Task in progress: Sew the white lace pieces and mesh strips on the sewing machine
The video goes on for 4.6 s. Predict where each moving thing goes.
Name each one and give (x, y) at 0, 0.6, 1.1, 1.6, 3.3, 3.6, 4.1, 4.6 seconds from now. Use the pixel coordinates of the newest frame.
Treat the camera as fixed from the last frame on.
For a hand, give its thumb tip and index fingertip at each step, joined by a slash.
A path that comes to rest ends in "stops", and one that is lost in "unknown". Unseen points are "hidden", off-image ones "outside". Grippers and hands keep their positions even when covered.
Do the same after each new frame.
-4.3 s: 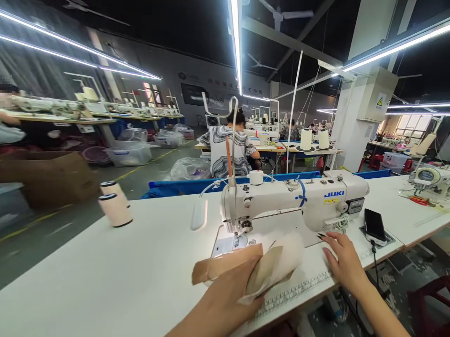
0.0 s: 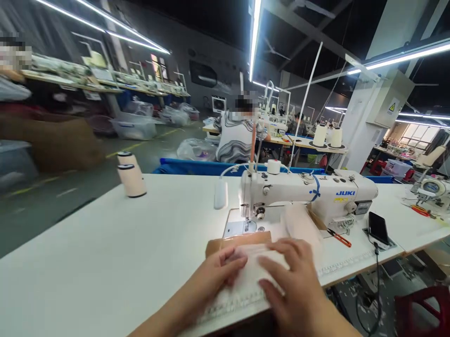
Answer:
sheer white mesh strip: (252, 265) (246, 263) (212, 254) (232, 279) (243, 251) (239, 254) stops
left hand: (253, 258)/(243, 263) (237, 265)/(234, 262) (211, 241)/(209, 247) outside (243, 257)/(239, 258) (241, 244)/(233, 256) stops
right hand: (265, 296)/(252, 274) (271, 259)/(268, 238) (295, 317)/(286, 281) (249, 288)/(235, 283) unknown

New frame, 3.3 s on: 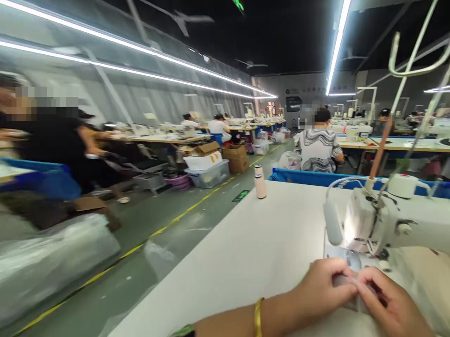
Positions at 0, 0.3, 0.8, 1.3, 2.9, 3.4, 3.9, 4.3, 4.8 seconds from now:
sheer white mesh strip: (355, 286) (351, 287) (355, 290) (355, 291) (350, 288) (310, 275) (356, 285) (353, 281) (353, 279)
left hand: (357, 296)/(350, 292) (354, 277)/(344, 285) (356, 278)/(344, 284) (359, 277)/(346, 284) (346, 278)/(346, 293) (357, 310)/(348, 307) (358, 311)/(343, 298) (341, 277)/(348, 281) (341, 272)/(349, 276)

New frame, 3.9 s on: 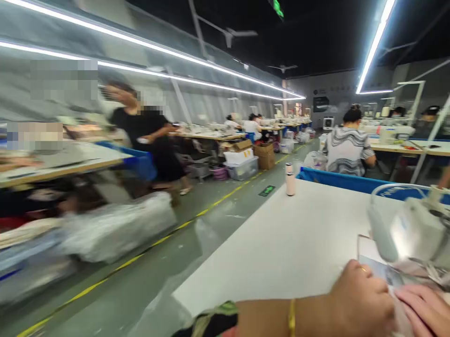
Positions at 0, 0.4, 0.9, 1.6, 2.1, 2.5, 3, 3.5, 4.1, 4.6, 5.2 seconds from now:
sheer white mesh strip: (397, 304) (395, 299) (394, 296) (394, 299) (393, 302) (395, 278) (395, 278) (395, 268) (391, 280) (391, 273) (393, 274)
left hand: (399, 334)/(380, 314) (380, 291)/(389, 298) (381, 285)/(390, 292) (381, 283)/(392, 292) (377, 335)/(382, 309) unknown
right hand: (376, 286)/(364, 274) (404, 293)/(390, 288) (404, 288)/(394, 288) (406, 289)/(393, 285) (405, 333)/(403, 317) (415, 281)/(407, 284) (417, 302)/(427, 319) outside (413, 296)/(400, 289) (419, 286)/(403, 282) (417, 281)/(404, 285)

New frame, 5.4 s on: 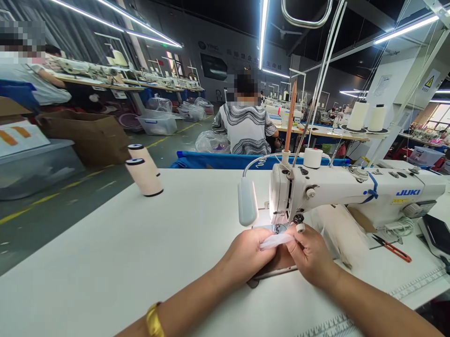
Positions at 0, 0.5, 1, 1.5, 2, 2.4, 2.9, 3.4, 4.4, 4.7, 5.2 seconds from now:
sheer white mesh strip: (277, 240) (277, 239) (277, 239) (278, 262) (280, 262) (280, 259) (276, 240) (278, 256) (277, 252) (277, 250) (276, 245)
left hand: (270, 250)/(265, 256) (270, 247)/(265, 253) (270, 248)/(267, 254) (263, 269)/(274, 281) (257, 269)/(270, 282) (259, 259)/(273, 266) (265, 240)/(273, 251) (259, 261)/(272, 275) (256, 261)/(271, 269) unknown
right hand: (290, 237)/(282, 245) (289, 237)/(282, 244) (290, 236)/(283, 242) (286, 273)/(293, 283) (287, 269)/(295, 278) (290, 260)/(293, 266) (287, 237)/(285, 249) (287, 267)/(292, 274) (288, 262)/(282, 268) (289, 256)/(283, 262) (288, 251)/(282, 255)

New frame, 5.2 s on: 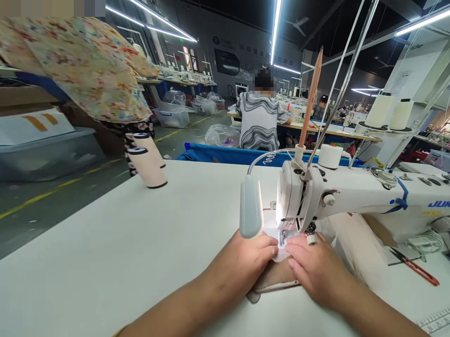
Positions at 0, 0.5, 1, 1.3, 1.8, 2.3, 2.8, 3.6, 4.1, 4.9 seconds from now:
sheer white mesh strip: (282, 251) (282, 246) (282, 263) (286, 268) (287, 266) (287, 265) (286, 250) (286, 252) (285, 249) (285, 259)
left hand: (265, 257)/(271, 266) (267, 246)/(272, 259) (277, 282)/(259, 285) (270, 267)/(270, 280) (274, 265)/(280, 273) (271, 263)/(281, 266) (282, 274)/(275, 261) (280, 249)/(276, 258) (273, 246)/(276, 254) (269, 253)/(274, 259)
right hand: (295, 259)/(288, 263) (295, 257)/(285, 251) (297, 265)/(282, 262) (301, 269)/(295, 276) (300, 269)/(287, 273) (295, 269)/(287, 270) (295, 250)/(292, 262) (302, 249)/(286, 252) (300, 251)/(283, 243) (291, 260)/(286, 256)

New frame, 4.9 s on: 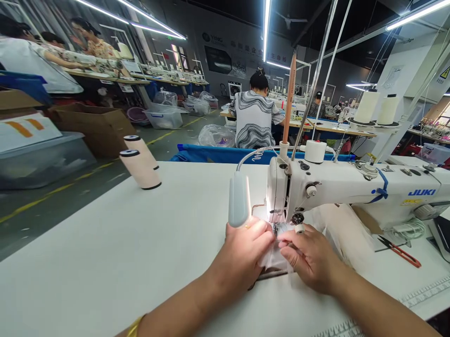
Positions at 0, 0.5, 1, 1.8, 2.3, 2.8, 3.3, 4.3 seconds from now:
sheer white mesh strip: (277, 251) (276, 258) (277, 255) (277, 239) (276, 252) (276, 244) (274, 239) (267, 233)
left hand: (261, 246)/(267, 251) (266, 258)/(269, 273) (265, 254)/(269, 268) (269, 249)/(272, 251) (265, 259)/(271, 280) (261, 251)/(270, 264) (258, 254)/(273, 256) (257, 239)/(247, 255)
right hand: (282, 251)/(277, 248) (277, 273)/(284, 268) (280, 264)/(287, 264) (285, 242)/(280, 251) (286, 263)/(286, 275) (286, 256)/(280, 260) (287, 254)/(279, 259) (286, 251)/(275, 250)

